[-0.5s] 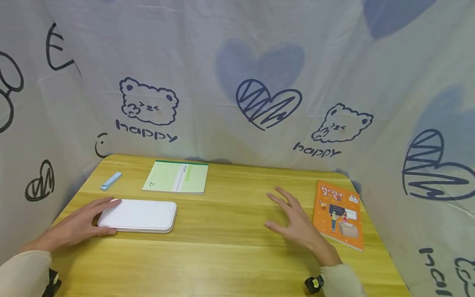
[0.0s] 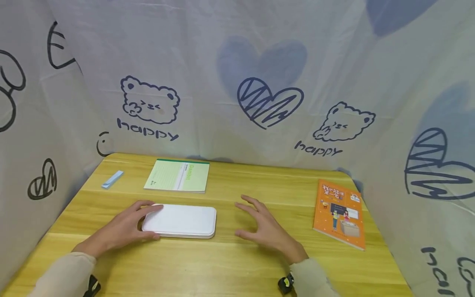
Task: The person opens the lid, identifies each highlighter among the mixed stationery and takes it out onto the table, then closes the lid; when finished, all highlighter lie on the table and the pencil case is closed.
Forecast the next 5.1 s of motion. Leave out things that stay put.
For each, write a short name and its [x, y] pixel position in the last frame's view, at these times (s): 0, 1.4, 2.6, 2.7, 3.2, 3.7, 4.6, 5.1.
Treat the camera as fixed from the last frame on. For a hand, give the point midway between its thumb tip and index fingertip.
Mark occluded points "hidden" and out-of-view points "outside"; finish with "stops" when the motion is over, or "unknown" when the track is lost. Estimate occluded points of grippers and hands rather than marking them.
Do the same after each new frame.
white plastic pencil case: [179, 221] [230, 228] [231, 230] [232, 230] [231, 226] [231, 220] [220, 220] [220, 219]
left hand: [166, 218] [212, 228] [201, 227] [199, 227] [198, 214] [206, 220] [199, 226] [199, 226]
right hand: [233, 215] [246, 229] [249, 223] [251, 220] [260, 212] [252, 215] [229, 224] [222, 222]

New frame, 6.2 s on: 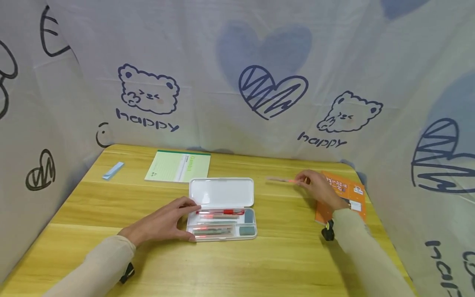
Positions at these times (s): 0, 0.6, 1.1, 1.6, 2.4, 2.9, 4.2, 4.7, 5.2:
orange highlighter: [216, 217] [216, 217] [216, 217] [216, 217] [216, 217] [213, 217] [282, 190] stops
right hand: [291, 180] [288, 185] [289, 185] [272, 180] [234, 213] [224, 213] [291, 189] stops

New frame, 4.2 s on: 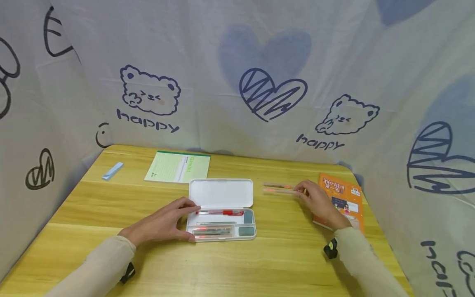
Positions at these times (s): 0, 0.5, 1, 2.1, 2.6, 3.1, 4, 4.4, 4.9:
right hand: [289, 190] [288, 193] [287, 193] [254, 200] [232, 221] [228, 220] [228, 221] [227, 220] [235, 214]

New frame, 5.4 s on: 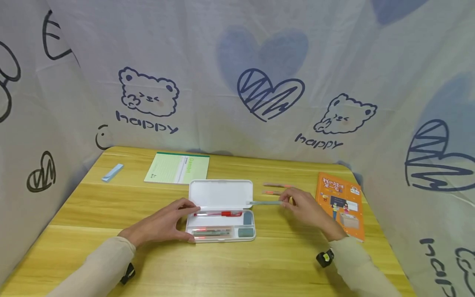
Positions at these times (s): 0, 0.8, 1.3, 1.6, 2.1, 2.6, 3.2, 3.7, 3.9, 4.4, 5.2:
blue highlighter: [266, 203] [279, 202] stops
right hand: [276, 200] [288, 201] [288, 201] [288, 202] [288, 202] [267, 203] [226, 227] [224, 229] [223, 232] [223, 231] [224, 227]

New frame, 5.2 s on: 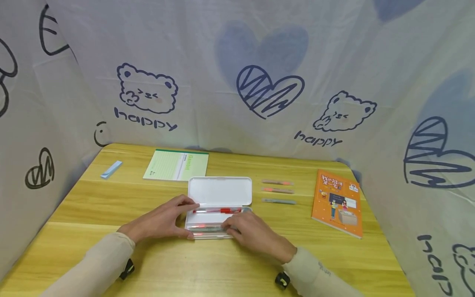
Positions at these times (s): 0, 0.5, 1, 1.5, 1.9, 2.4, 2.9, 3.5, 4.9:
green highlighter: [210, 229] [210, 229] [210, 229] [237, 214] [275, 207] [278, 210] stops
right hand: [223, 224] [224, 226] [222, 224] [251, 210] [285, 205] [288, 209] [287, 210] [286, 207] [225, 225]

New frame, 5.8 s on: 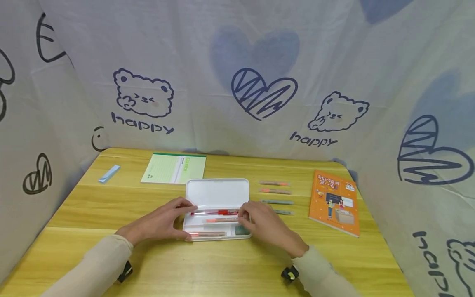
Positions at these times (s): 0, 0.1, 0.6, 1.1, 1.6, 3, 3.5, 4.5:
pink highlighter: [223, 220] [231, 214] [273, 212] [276, 221] [277, 220] [277, 221] [277, 221] hidden
pink highlighter: [207, 234] [207, 234] [207, 234] [207, 234] [207, 234] [207, 234] [206, 230] [267, 219]
right hand: [237, 215] [245, 212] [285, 209] [286, 218] [286, 217] [225, 230] [222, 223] [276, 217]

